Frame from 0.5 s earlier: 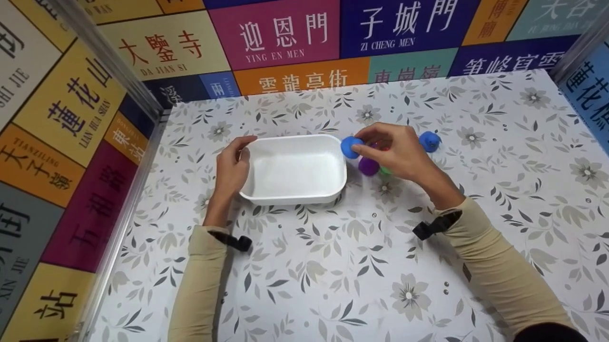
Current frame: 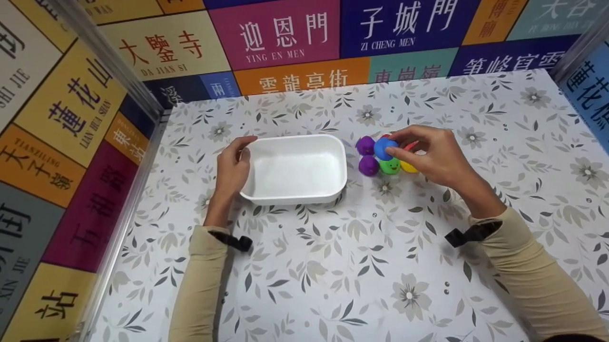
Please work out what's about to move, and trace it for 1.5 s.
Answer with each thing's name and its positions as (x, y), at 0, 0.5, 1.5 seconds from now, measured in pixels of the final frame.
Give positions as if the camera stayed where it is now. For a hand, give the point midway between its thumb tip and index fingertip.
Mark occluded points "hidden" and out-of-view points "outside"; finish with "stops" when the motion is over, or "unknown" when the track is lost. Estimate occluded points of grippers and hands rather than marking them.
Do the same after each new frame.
blue rubber duck: (385, 149) (420, 151) (433, 161)
right hand: (395, 142) (428, 144) (442, 152)

